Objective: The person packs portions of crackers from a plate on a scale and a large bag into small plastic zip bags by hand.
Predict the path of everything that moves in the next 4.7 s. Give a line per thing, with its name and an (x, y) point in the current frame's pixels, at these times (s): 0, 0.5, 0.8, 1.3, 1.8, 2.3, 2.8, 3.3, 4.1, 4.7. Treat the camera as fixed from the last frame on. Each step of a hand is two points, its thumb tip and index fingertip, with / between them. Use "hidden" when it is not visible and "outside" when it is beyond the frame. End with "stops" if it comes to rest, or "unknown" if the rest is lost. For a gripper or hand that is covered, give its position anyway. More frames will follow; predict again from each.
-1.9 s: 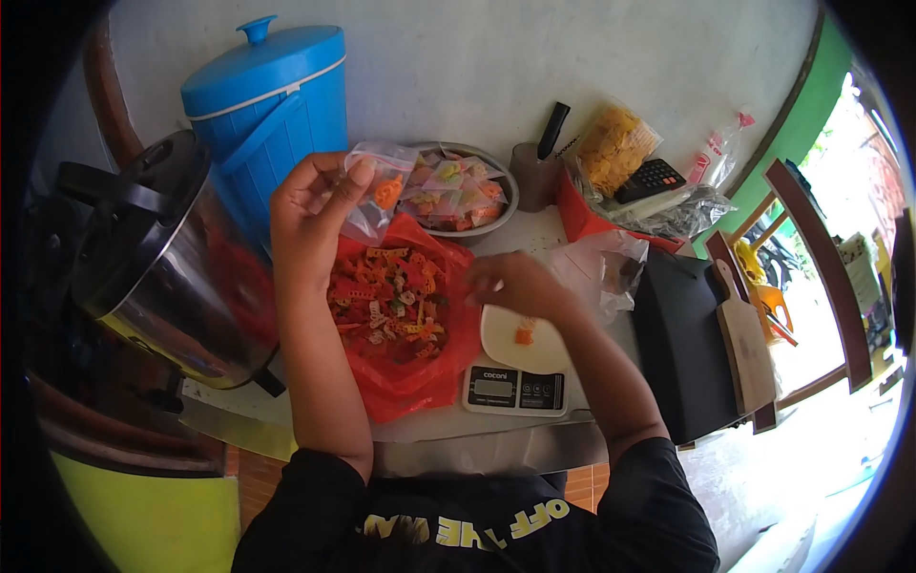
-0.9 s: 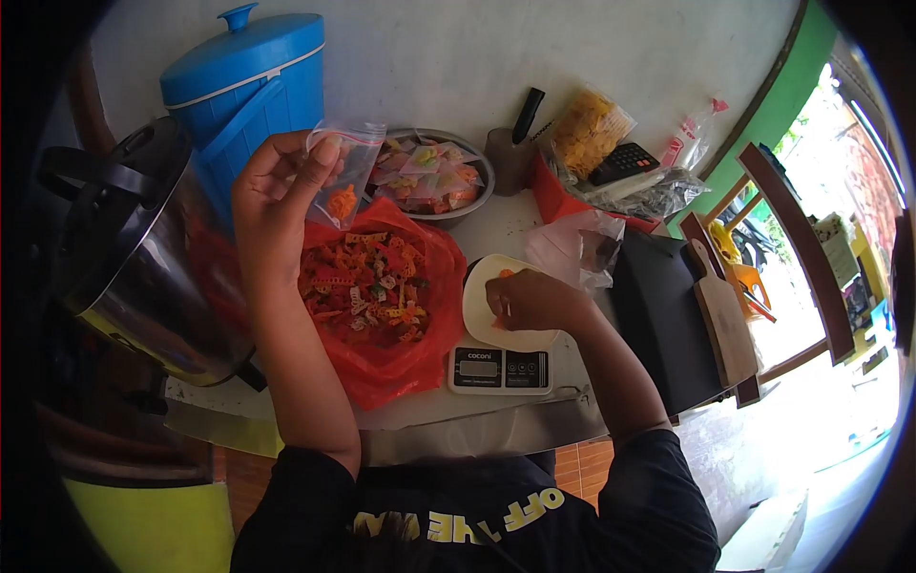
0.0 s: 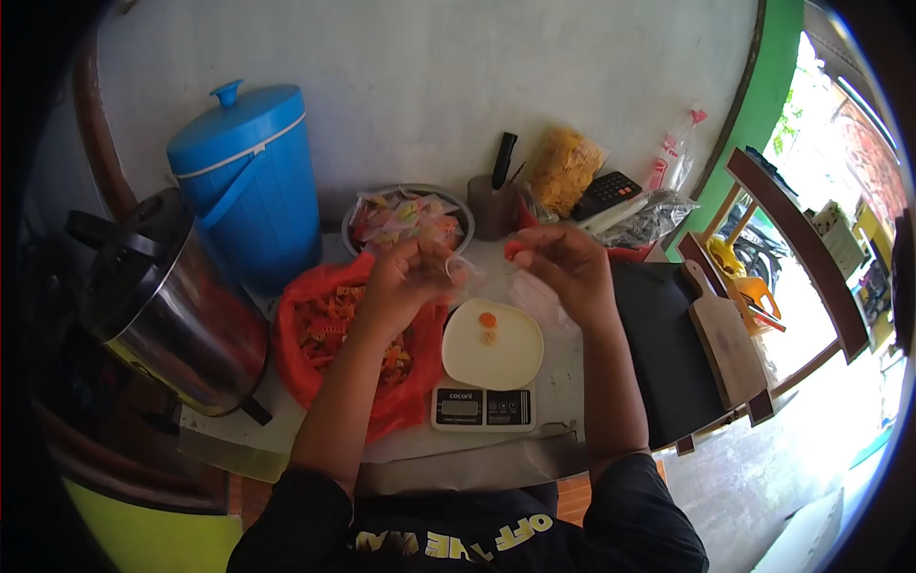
small clear zip bag: (452, 279) (471, 300) (444, 277) (451, 278) (460, 300) (418, 261) (459, 282) (466, 286) (481, 309) (468, 300)
round red cracker: (512, 251) (501, 292) hidden hidden hidden hidden hidden (491, 296) (498, 313) hidden
round orange cracker: (488, 319) (488, 319) (489, 319) (487, 265) hidden hidden hidden hidden hidden hidden
small pale cracker: (488, 338) (488, 338) (488, 338) (488, 338) (488, 338) (479, 345) (497, 263) (482, 275) hidden hidden
left hand: (455, 274)/(448, 256) (476, 277)/(474, 267) (446, 246)/(445, 247) (459, 272)/(449, 254) (468, 279)/(466, 266) (419, 239)/(409, 227) (466, 277)/(453, 254) (465, 259)/(464, 252) (476, 288)/(465, 290) (461, 284)/(451, 282)
right hand: (515, 264)/(522, 243) (512, 273)/(506, 260) (501, 314)/(497, 307) (494, 281)/(503, 265) (499, 290)/(494, 271) (483, 360)/(474, 345) (500, 272)/(512, 264) (500, 276)/(499, 260) (493, 292)/(499, 286) (484, 296)/(504, 292)

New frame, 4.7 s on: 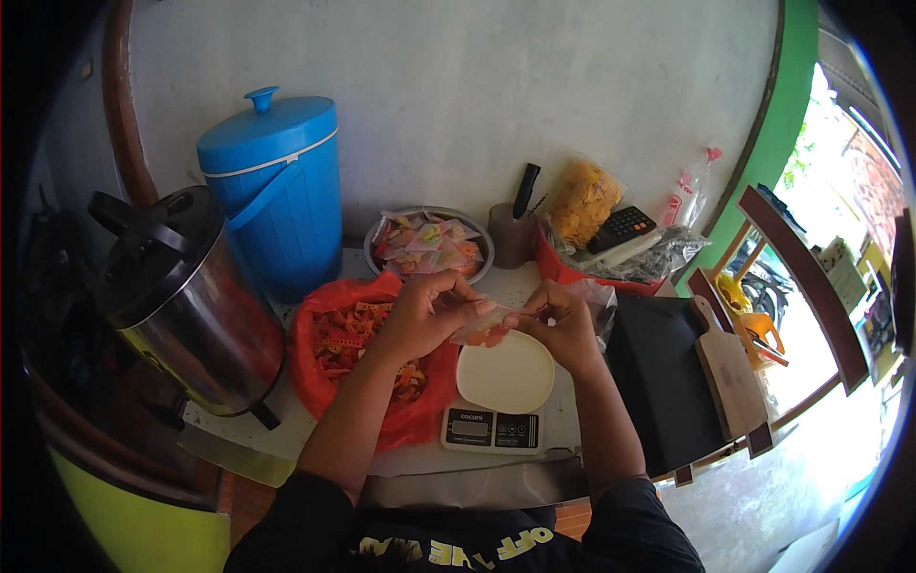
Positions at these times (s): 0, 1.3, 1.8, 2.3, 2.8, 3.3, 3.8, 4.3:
small clear zip bag: (487, 325) (427, 241) stops
small clear zip bag: hidden hidden hidden (607, 272) (500, 270) (483, 294) (462, 302) (483, 317)
large clear plastic bag: (595, 308) (595, 308) (565, 315) (573, 313) (586, 311) stops
left hand: (485, 309)/(475, 307) (350, 244)/(346, 212) (397, 254)/(392, 222) (425, 264)/(425, 235) (487, 296)/(486, 257) (493, 315)/(489, 272) (466, 316)/(462, 295) (478, 310)/(482, 299)
right hand: (505, 322)/(524, 319) (530, 283)/(521, 259) (569, 326)/(571, 306) (611, 279)/(610, 258) (525, 291)/(520, 262) (508, 302)/(530, 247) (492, 321)/(502, 282) (506, 306)/(519, 277)

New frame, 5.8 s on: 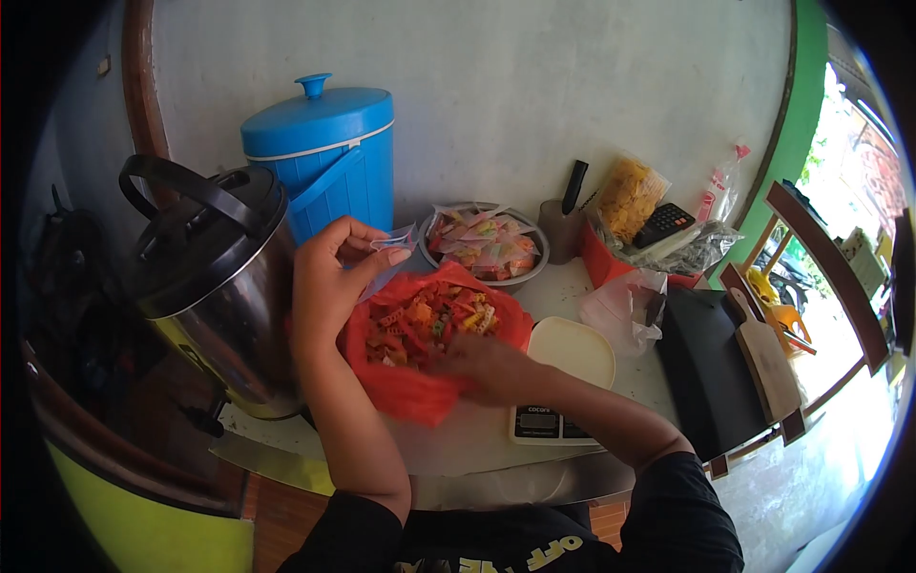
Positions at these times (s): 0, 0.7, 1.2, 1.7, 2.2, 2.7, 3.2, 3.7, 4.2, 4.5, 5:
small clear zip bag: (389, 255) (412, 264) (412, 262) (407, 264) stops
round red cracker: hidden hidden (537, 350) (553, 357) (570, 365) stops
round red cracker: hidden hidden hidden hidden (520, 340) (555, 357) stops
round yellow cracker: hidden hidden hidden hidden hidden hidden hidden hidden hidden (457, 359) (517, 349)
left hand: (402, 254)/(381, 244) (431, 260)/(409, 247) (427, 260)/(406, 247) (420, 263)/(399, 248) (415, 261)/(394, 248) (413, 263)/(392, 250) (407, 262)/(386, 250) (406, 264)/(387, 254) (414, 266)/(393, 255) stops
right hand: (459, 398)/(436, 369) (453, 371)/(436, 357) (532, 341)/(520, 324) (484, 354)/(468, 336) (522, 345)/(513, 327) (432, 436)/(422, 402) (456, 439)/(426, 420) (440, 404)/(417, 396) (449, 398)/(437, 382) (459, 367)/(454, 359) (543, 325)/(539, 317)

